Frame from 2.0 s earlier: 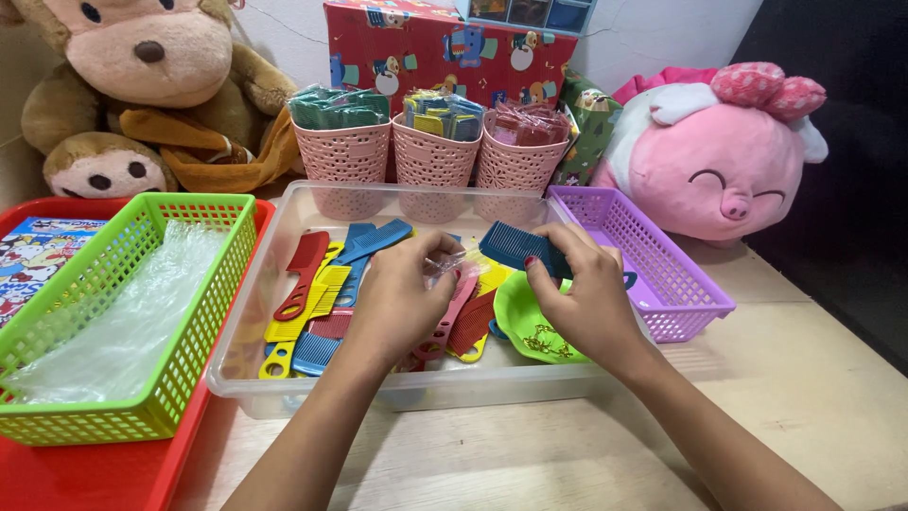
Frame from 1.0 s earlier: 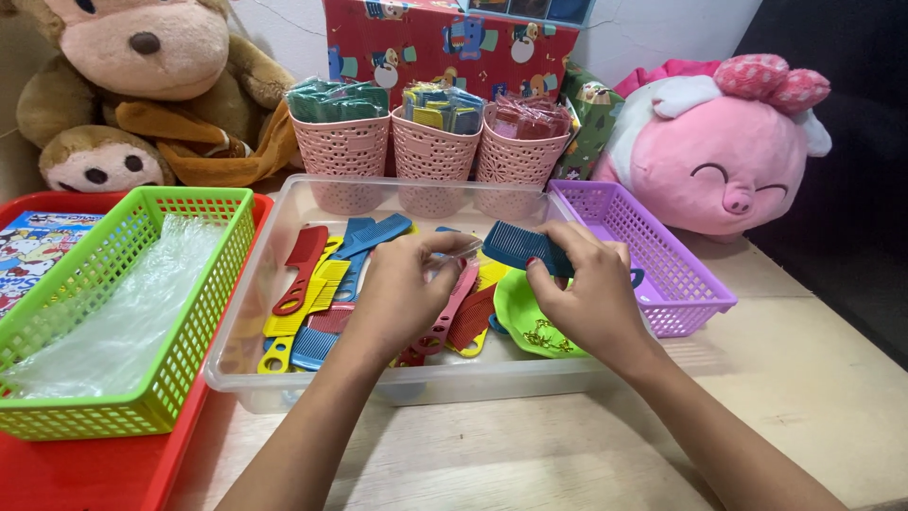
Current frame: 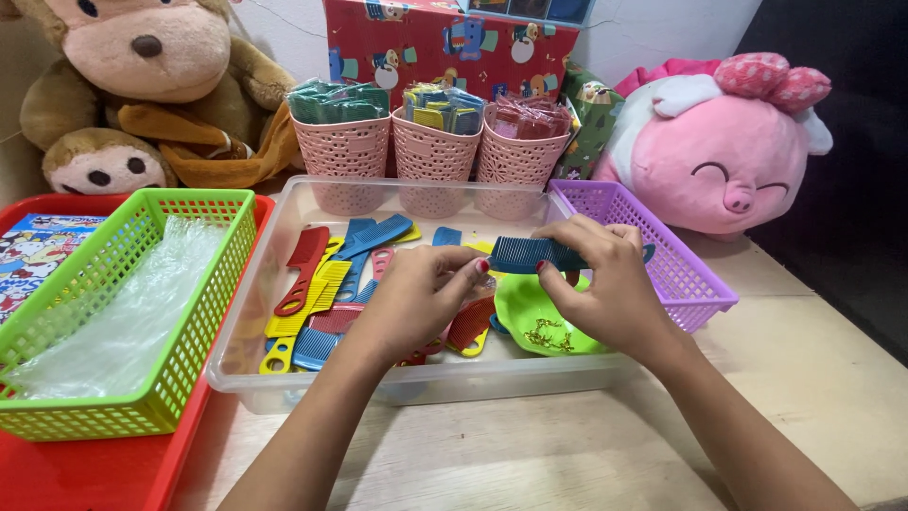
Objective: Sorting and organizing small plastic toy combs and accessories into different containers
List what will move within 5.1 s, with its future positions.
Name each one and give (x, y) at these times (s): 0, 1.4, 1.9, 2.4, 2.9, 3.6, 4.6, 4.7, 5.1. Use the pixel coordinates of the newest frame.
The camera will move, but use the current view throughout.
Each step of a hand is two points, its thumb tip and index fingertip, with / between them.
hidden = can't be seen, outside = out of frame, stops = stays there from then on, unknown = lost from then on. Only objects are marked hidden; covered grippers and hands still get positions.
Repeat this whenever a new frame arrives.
blue plastic comb: (560, 255) (522, 295) (536, 279) (527, 286) (515, 278) (518, 279) (491, 254) (490, 259) (486, 269)
clear plastic sleeve bag: (451, 284) (460, 289) (360, 285) (359, 294) (349, 296) (348, 301) (334, 306) (335, 308) (339, 297)
small floral printed card: hidden hidden hidden hidden hidden (615, 270) (543, 249) (536, 254) (523, 262)
left hand: (481, 266)/(501, 268) (489, 289)/(474, 251) (479, 305)/(487, 254) (483, 317)/(494, 265) (473, 310)/(481, 266) (479, 313)/(479, 267) (467, 295)/(458, 248) (466, 296)/(461, 247) (474, 300)/(475, 256)
right hand: (542, 267)/(527, 238) (501, 317)/(478, 271) (510, 301)/(497, 252) (505, 305)/(498, 226) (619, 254)/(607, 240) (625, 283)/(599, 250) (548, 259)/(552, 228) (539, 264)/(547, 229) (526, 269)/(522, 249)

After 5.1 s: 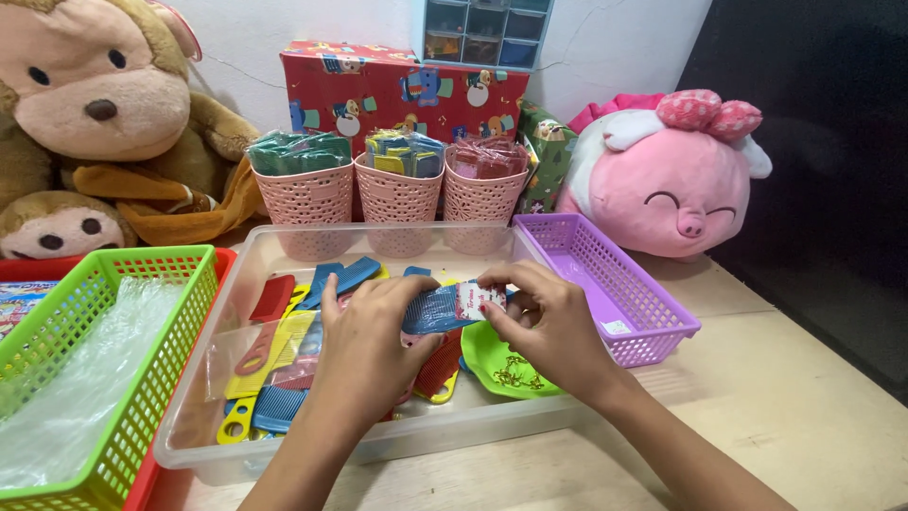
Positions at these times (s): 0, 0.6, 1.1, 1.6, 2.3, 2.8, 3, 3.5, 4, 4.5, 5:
blue plastic comb: (447, 308) (444, 312) (483, 304) (472, 296) (461, 278) (433, 243) (440, 234) (455, 258) (448, 264) (442, 276) (430, 307)
clear plastic sleeve bag: (298, 348) (311, 350) (314, 352) (307, 354) (308, 352) (373, 292) (375, 289) (398, 297) (401, 298) (402, 302) (413, 314)
small floral printed card: (481, 299) (472, 312) (456, 314) (442, 301) (432, 289) (396, 267) (401, 263) (417, 282) (415, 286) (416, 291) (419, 305)
left hand: (437, 340)/(435, 295) (447, 344)/(442, 295) (446, 346)/(449, 292) (443, 335)/(435, 280) (439, 321)/(427, 267) (420, 290)/(392, 249) (419, 289)/(393, 245) (434, 304)/(412, 259) (435, 302)/(411, 259) (435, 308)/(413, 262) (444, 317)/(430, 274)
right hand: (484, 306)/(478, 287) (482, 312)/(474, 299) (479, 318)/(473, 261) (470, 337)/(459, 257) (474, 341)/(467, 250) (485, 314)/(498, 221) (498, 302)/(531, 212) (505, 295)/(539, 211) (503, 298)/(525, 217) (506, 290)/(513, 232) (489, 308)/(482, 265)

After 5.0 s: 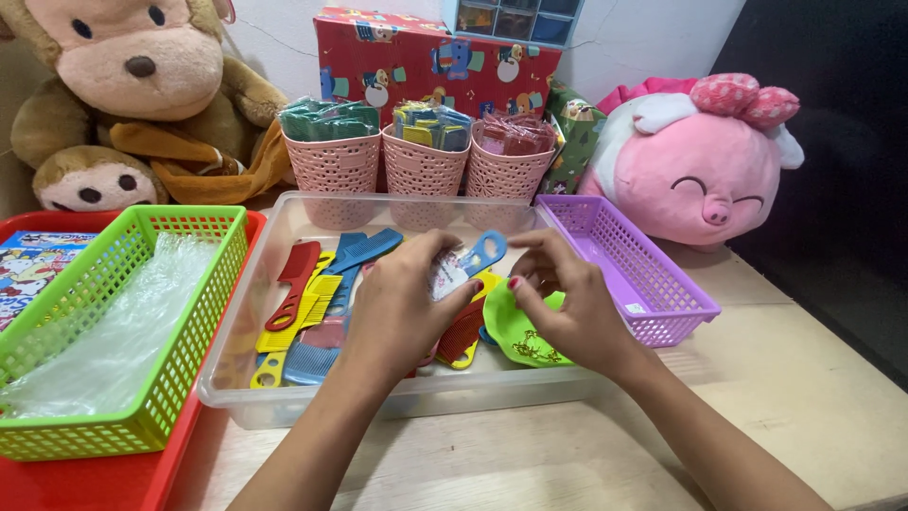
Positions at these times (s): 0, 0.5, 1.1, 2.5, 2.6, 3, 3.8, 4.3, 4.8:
blue plastic comb: (457, 275) (447, 283) (411, 255) (468, 296) hidden hidden hidden hidden (452, 295)
clear plastic sleeve bag: (440, 281) (450, 283) (416, 237) (497, 276) (511, 271) (499, 262) (512, 279) (514, 281) (470, 289)
left hand: (471, 286)/(459, 243) (479, 292)/(473, 249) (447, 227)/(434, 182) (521, 272)/(521, 251) (514, 269)/(516, 264) (492, 264)/(497, 251) (499, 278)/(512, 274) (503, 278)/(505, 267) (506, 282)/(501, 283)
right hand: (514, 280)/(510, 237) (522, 273)/(506, 249) (536, 330)/(529, 315) (544, 275)/(535, 265) (539, 275)/(535, 264) (527, 269)/(525, 256) (517, 276)/(517, 266) (515, 283)/(519, 272) (506, 296)/(511, 278)

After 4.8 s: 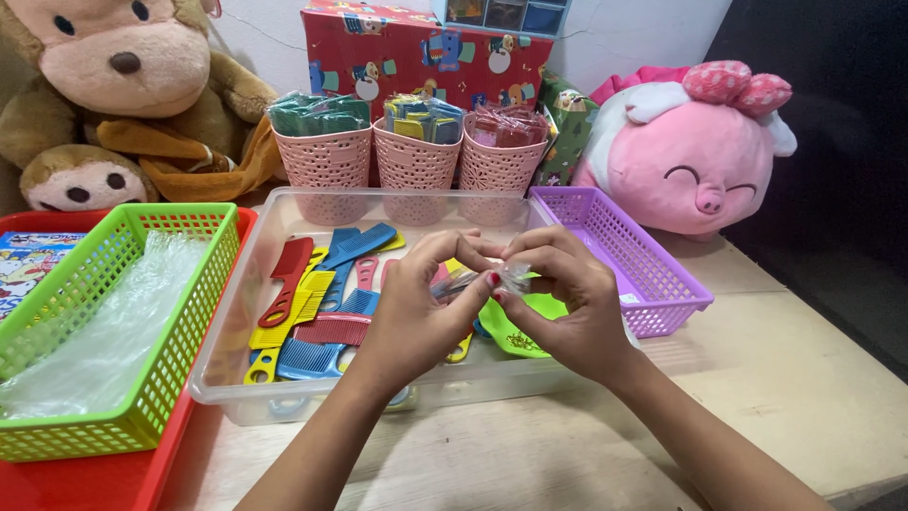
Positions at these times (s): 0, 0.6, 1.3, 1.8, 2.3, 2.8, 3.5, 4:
blue plastic comb: (443, 290) (449, 290) (379, 321) (331, 343) hidden hidden (345, 334) (435, 300)
clear plastic sleeve bag: (461, 284) (467, 283) (496, 269) (335, 341) hidden hidden (347, 333) (439, 299)
left hand: (496, 276)/(492, 277) (496, 289)/(502, 261) (479, 277)/(488, 292) (475, 294)/(476, 317) (468, 300)/(468, 331) (479, 305)/(488, 307) (487, 295)/(488, 300) (471, 299)/(481, 321)
right hand: (497, 290)/(501, 272) (501, 279)/(505, 272) (510, 269)/(510, 254) (490, 290)/(482, 284) (488, 285)/(488, 297) (490, 296)/(506, 307) (503, 286)/(512, 284) (494, 285)/(478, 284)

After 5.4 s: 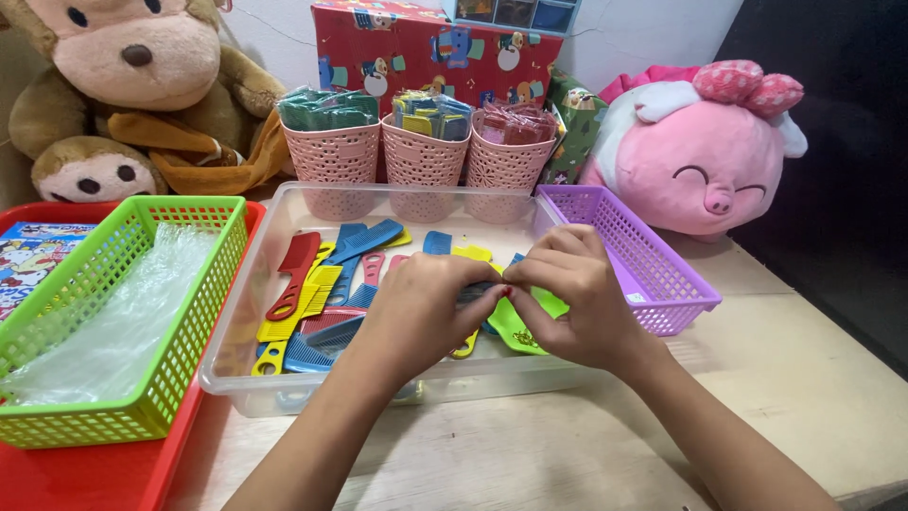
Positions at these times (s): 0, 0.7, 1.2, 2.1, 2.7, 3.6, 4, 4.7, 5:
blue plastic comb: (355, 326) (444, 288) (445, 329) (373, 313) (361, 334) (369, 249) stops
clear plastic sleeve bag: (471, 292) (453, 284) (454, 326) (376, 313) (468, 293) (383, 236) stops
left hand: (496, 292)/(500, 284) (483, 280)/(483, 288) (490, 296)/(497, 312) (501, 286)/(499, 284) (490, 292)/(485, 292) (412, 230)/(413, 227) (403, 222)/(407, 221) stops
right hand: (508, 283)/(508, 289) (498, 290)/(498, 252) (501, 287)/(498, 284) (512, 292)/(516, 302) (534, 256)/(505, 286) (527, 332)/(529, 323) (532, 331)/(527, 331) (530, 314)/(521, 317) (529, 310)/(520, 312)

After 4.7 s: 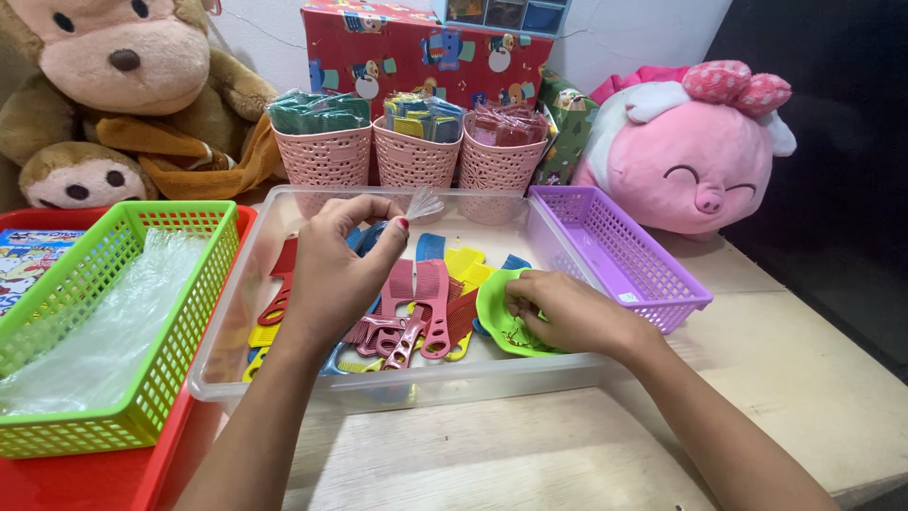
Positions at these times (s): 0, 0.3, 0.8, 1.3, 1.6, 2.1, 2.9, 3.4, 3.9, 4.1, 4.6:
right hand: (524, 314)/(516, 316) (523, 309)/(515, 312) (524, 308)/(514, 311) (523, 306)/(510, 309) (525, 306)/(509, 308) (527, 298)/(504, 291) (521, 297)/(509, 297) (527, 286)/(506, 279) (521, 294)/(509, 292) (519, 291)/(508, 284) (512, 292)/(511, 291)

